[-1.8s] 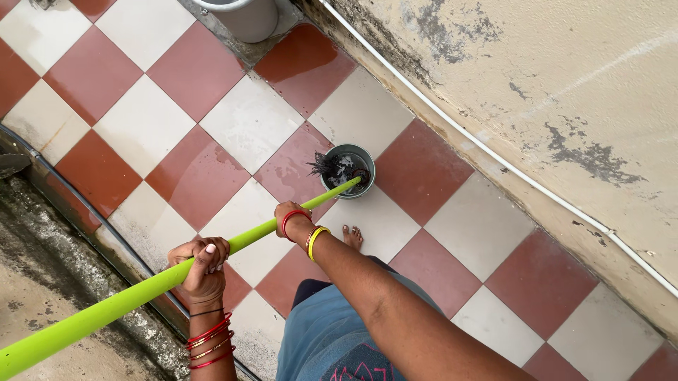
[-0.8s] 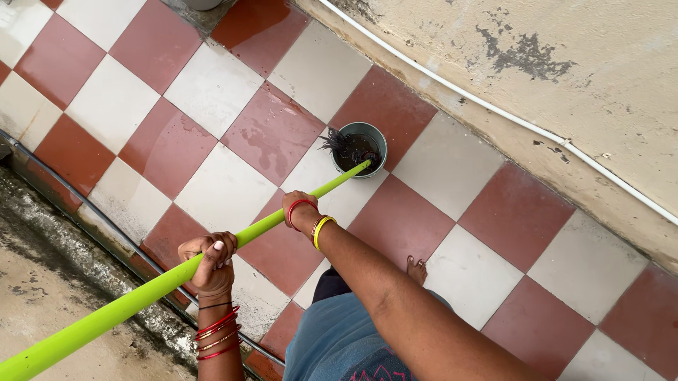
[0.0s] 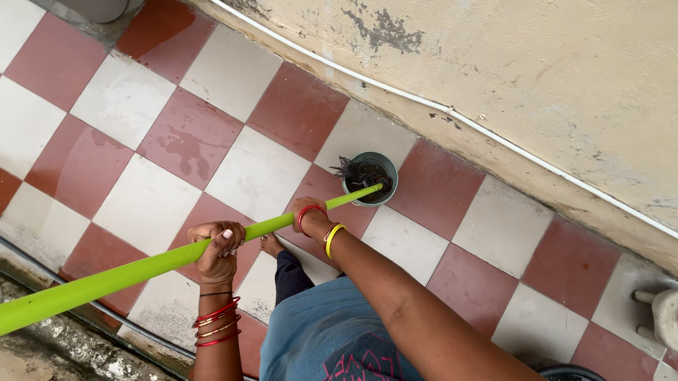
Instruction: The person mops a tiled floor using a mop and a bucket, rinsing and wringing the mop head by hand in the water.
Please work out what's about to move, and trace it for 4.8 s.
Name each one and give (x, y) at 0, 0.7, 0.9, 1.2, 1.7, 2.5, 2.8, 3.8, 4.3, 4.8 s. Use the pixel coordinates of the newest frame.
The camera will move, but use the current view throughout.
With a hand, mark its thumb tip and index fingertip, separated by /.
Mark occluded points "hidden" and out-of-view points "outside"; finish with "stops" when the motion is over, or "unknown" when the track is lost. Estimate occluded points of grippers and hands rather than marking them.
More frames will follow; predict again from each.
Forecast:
string mop with green handle: (250, 232) (283, 180) (291, 171) (294, 156) (275, 141) (226, 175) (210, 150) (230, 102) (190, 119) (129, 95)
small grey-green bucket: (370, 179) outside stops
left hand: (227, 231)/(216, 253) (317, 214)/(312, 192) (355, 207)/(354, 197) (355, 199)/(349, 186) (340, 185)/(324, 169) (281, 146)/(279, 158) (263, 132)/(261, 143) (193, 88)/(178, 113) (111, 85)/(99, 101) (1, 63)/outside
right hand: (300, 225)/(301, 216) (329, 190)/(330, 188) (328, 177)/(330, 175) (329, 152)/(331, 152) (285, 147)/(286, 144) (269, 169)/(262, 157) (309, 189)/(313, 172) (311, 147)/(343, 122) (300, 132)/(302, 114) (271, 129)/(279, 112)

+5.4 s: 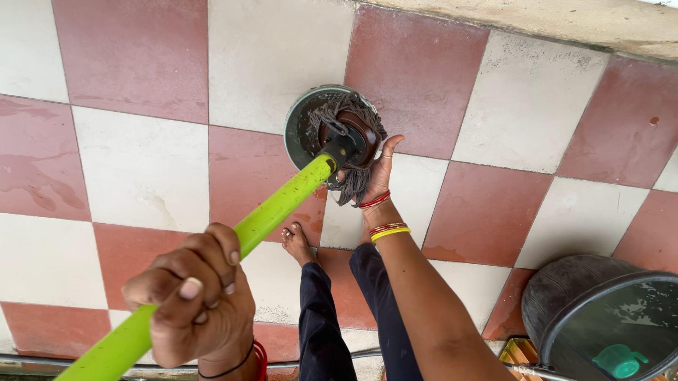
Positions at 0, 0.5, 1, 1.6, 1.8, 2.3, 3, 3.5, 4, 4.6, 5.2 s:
string mop with green handle: (254, 228) (303, 270) (298, 269) (278, 259) (264, 256) (297, 267) (321, 248) (281, 258) (292, 269) (354, 260) (354, 290)
left hand: (185, 289)/(188, 311) (265, 325)/(237, 351) (264, 325)/(237, 354) (230, 324)/(203, 344) (194, 323)/(174, 356) (227, 329)/(206, 352) (319, 311)/(285, 326) (213, 320)/(181, 354) (238, 334)/(194, 361) (353, 315)/(331, 316) (373, 332)/(354, 329)
right hand: (396, 136)/(346, 129) (432, 134)/(353, 97) (406, 106)/(373, 83) (431, 106)/(375, 102) (436, 122)/(403, 109) (457, 118)/(405, 95) (404, 102)/(395, 102) (460, 104)/(425, 89) (461, 86)/(442, 79) (386, 117)/(400, 115) (390, 157)/(398, 147)

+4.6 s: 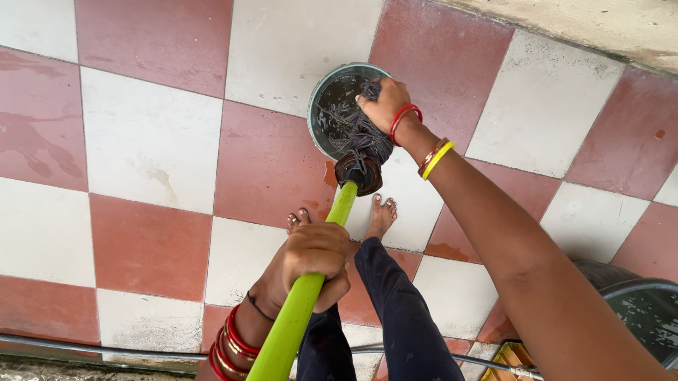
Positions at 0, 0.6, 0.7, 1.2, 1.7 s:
string mop with green handle: (334, 222) (333, 255) (336, 253) (381, 279) (556, 263)
left hand: (335, 274)/(313, 274) (352, 294)/(334, 292) (355, 300)/(339, 300) (405, 308)/(389, 318) (601, 232)/(587, 248)
right hand: (357, 96)/(370, 94) (361, 137)/(368, 128) (372, 151)/(379, 133) (401, 134)/(407, 134) (561, 159)/(540, 163)

